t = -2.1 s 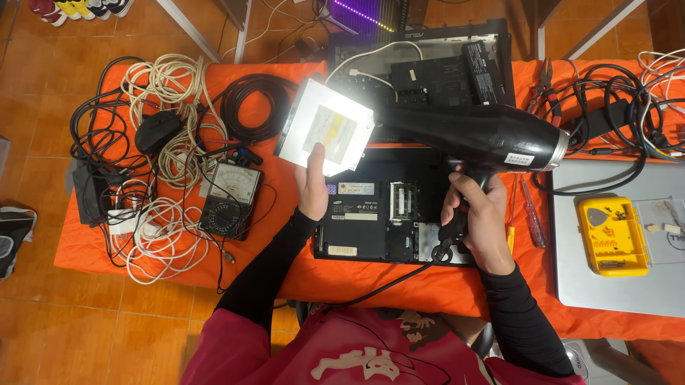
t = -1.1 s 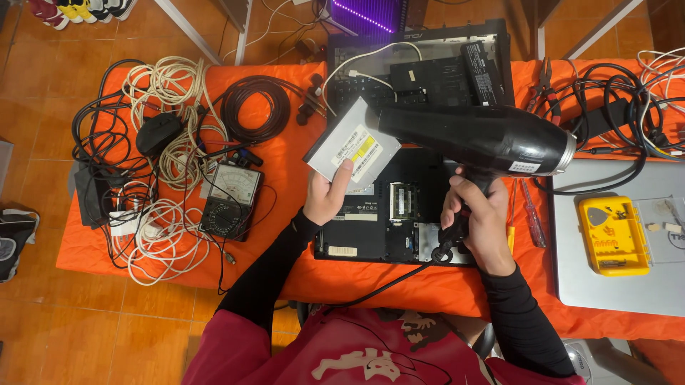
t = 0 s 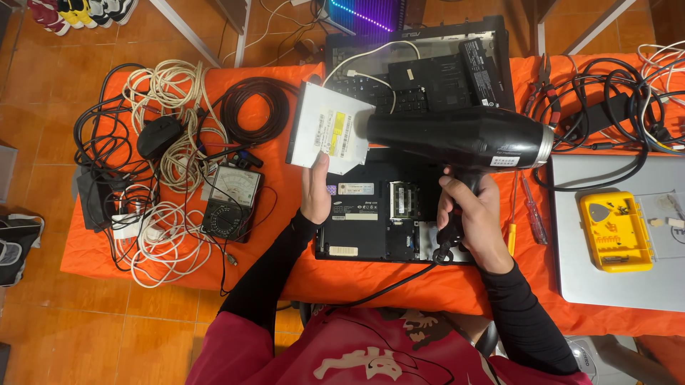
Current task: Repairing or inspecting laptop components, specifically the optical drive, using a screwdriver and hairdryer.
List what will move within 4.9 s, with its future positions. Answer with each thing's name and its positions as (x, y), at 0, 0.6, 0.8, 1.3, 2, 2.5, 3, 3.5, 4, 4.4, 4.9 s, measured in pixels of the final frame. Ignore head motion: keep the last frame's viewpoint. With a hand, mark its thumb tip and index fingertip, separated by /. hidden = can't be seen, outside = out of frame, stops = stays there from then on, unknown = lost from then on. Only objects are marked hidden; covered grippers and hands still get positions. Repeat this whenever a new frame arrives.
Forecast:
silver laptop optical drive: (331, 129) (342, 137) (349, 143) (352, 146) (325, 130) (310, 130) (303, 130) (326, 133) (340, 135) (236, 117) (224, 124)
black hair dryer: (464, 137) (477, 135) (479, 136) (480, 140) (459, 146) (455, 148) (462, 141) (482, 136) (460, 143) (381, 117) (233, 66)
left hand: (321, 158)/(331, 141) (325, 160)/(341, 146) (337, 166)/(346, 153) (342, 171)/(347, 161) (326, 159)/(335, 146) (327, 161)/(333, 143) (324, 166)/(321, 143) (325, 164)/(331, 146) (335, 164)/(344, 148) (254, 150)/(252, 132) (259, 154)/(240, 146)
right hand: (444, 182)/(443, 175) (456, 175)/(454, 170) (456, 176)/(454, 171) (456, 181)/(454, 175) (440, 190)/(438, 184) (439, 191)/(436, 185) (446, 184)/(443, 177) (460, 174)/(459, 169) (451, 180)/(449, 173) (392, 151)/(391, 146) (260, 86)/(263, 96)

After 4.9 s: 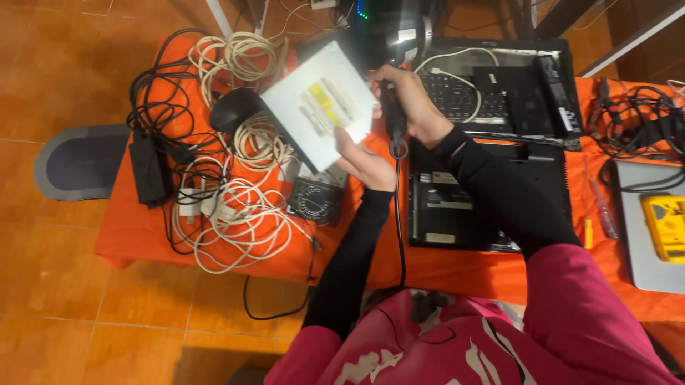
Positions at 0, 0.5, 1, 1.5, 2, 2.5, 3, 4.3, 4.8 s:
silver laptop optical drive: (320, 106) (353, 104) (347, 108) (361, 119) (395, 126) (378, 118) (390, 127) (400, 130) (399, 131)
black hair dryer: (375, 45) (333, 64) (338, 82) stops
yellow and red screwdriver: (588, 220) (588, 220) (588, 220) (588, 220) (620, 227) (629, 216) (627, 233) (594, 228) (604, 233)
left hand: (352, 142)/(333, 132) (386, 141)/(372, 130) (363, 140)/(361, 124) (373, 156)/(369, 138) (396, 150)/(388, 124) (384, 154)/(373, 135) (387, 152)/(383, 133) (394, 151)/(395, 134) (392, 151)/(393, 134)
right hand: (378, 72)/(375, 83) (371, 102)/(369, 86) (532, 149)/(530, 135) (582, 238)/(596, 236) (611, 241)/(623, 236) (622, 226)/(631, 219) (608, 232)/(620, 223) (576, 244)/(578, 232) (586, 250)/(588, 239)

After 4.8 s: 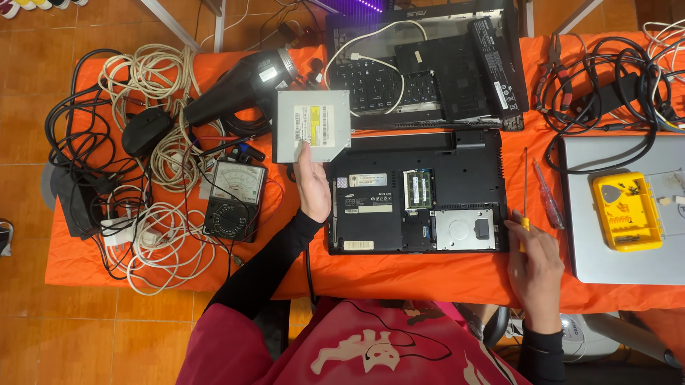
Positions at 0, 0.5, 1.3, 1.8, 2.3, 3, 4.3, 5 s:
silver laptop optical drive: (312, 126) (312, 124) (302, 126) (310, 128) (309, 129) (310, 131) (332, 110) (315, 105)
yellow and red screwdriver: (526, 218) (565, 239) outside outside outside outside (671, 201) (524, 75)
left hand: (304, 149)/(311, 129) (306, 148)/(315, 127) (298, 157)/(300, 131) (305, 156)/(303, 130) (304, 157)/(303, 130) (306, 158)/(306, 132) (325, 135)/(333, 124) (308, 131)/(313, 110)
right hand: (512, 235)/(510, 224) (550, 241)/(559, 230) outside outside outside outside outside/(645, 205) (554, 65)/(552, 67)

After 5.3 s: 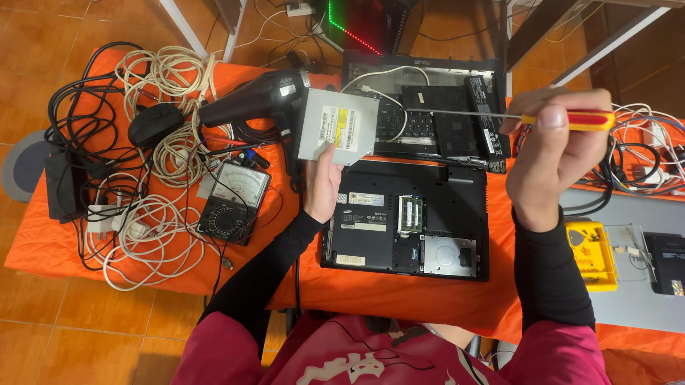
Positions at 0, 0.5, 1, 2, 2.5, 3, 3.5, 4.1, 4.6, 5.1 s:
silver laptop optical drive: (338, 126) (336, 129) (338, 132) (343, 131) (346, 131) (350, 122) (346, 121) (343, 118) (346, 125) (354, 128)
yellow and red screwdriver: (524, 119) (475, 97) (490, 116) (568, 188) (504, 127) (523, 112) (527, 96) (534, 85) (521, 93) (504, 105)
left hand: (329, 149)/(337, 131) (327, 149)/(335, 129) (327, 152)/(336, 131) (331, 153)/(341, 131) (333, 153)/(341, 130) (335, 145)/(344, 123) (335, 140)/(340, 118) (333, 141)/(337, 125) (339, 146)/(340, 127) (341, 147)/(350, 127)
right hand: (555, 108)/(548, 113) (500, 85)/(495, 88) (520, 101)/(511, 107) (600, 186)/(587, 187) (532, 120)/(521, 125) (554, 102)/(538, 109) (554, 82)/(540, 94) (558, 72)/(545, 83) (544, 78)/(533, 89) (516, 95)/(512, 99)

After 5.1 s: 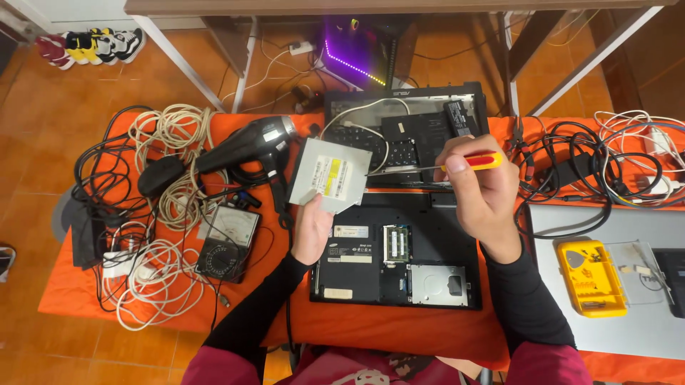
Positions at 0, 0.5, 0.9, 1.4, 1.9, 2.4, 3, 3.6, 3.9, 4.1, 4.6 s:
silver laptop optical drive: (330, 175) (331, 171) (336, 173) (343, 166) (353, 165) (355, 166) (357, 167) (358, 167) (359, 170) stops
yellow and red screwdriver: (444, 168) (462, 167) (463, 161) (474, 152) (493, 140) (484, 142) (480, 150) (465, 156) (460, 161) stops
left hand: (317, 196)/(327, 174) (318, 194)/(328, 171) (323, 194)/(334, 171) (331, 190)/(339, 167) (344, 185)/(349, 164) (346, 193)/(351, 166) (342, 191)/(355, 168) (340, 199)/(352, 175) (339, 198)/(354, 177) stops
right hand: (453, 159)/(453, 161) (474, 157)/(472, 165) (477, 147)/(473, 155) (490, 138)/(484, 149) (510, 124)/(503, 135) (500, 125)/(495, 138) (496, 131)/(495, 146) (476, 142)/(482, 157) stops

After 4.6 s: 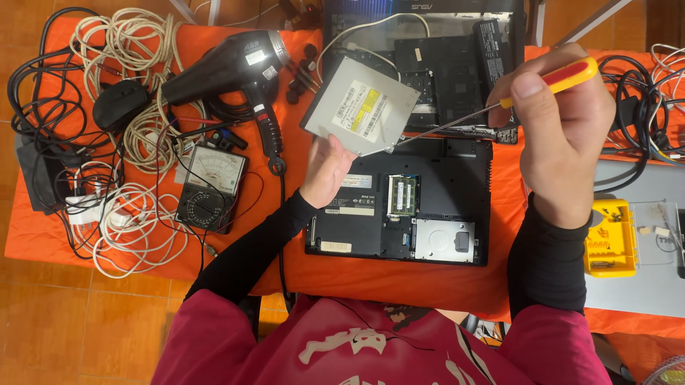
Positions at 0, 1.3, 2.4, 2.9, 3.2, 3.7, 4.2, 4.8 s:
yellow and red screwdriver: (504, 103) (506, 106) (493, 107) (481, 109) stops
right hand: (526, 78)/(525, 97) (527, 82)/(526, 100) (513, 89)/(513, 103) (498, 91)/(496, 102) stops

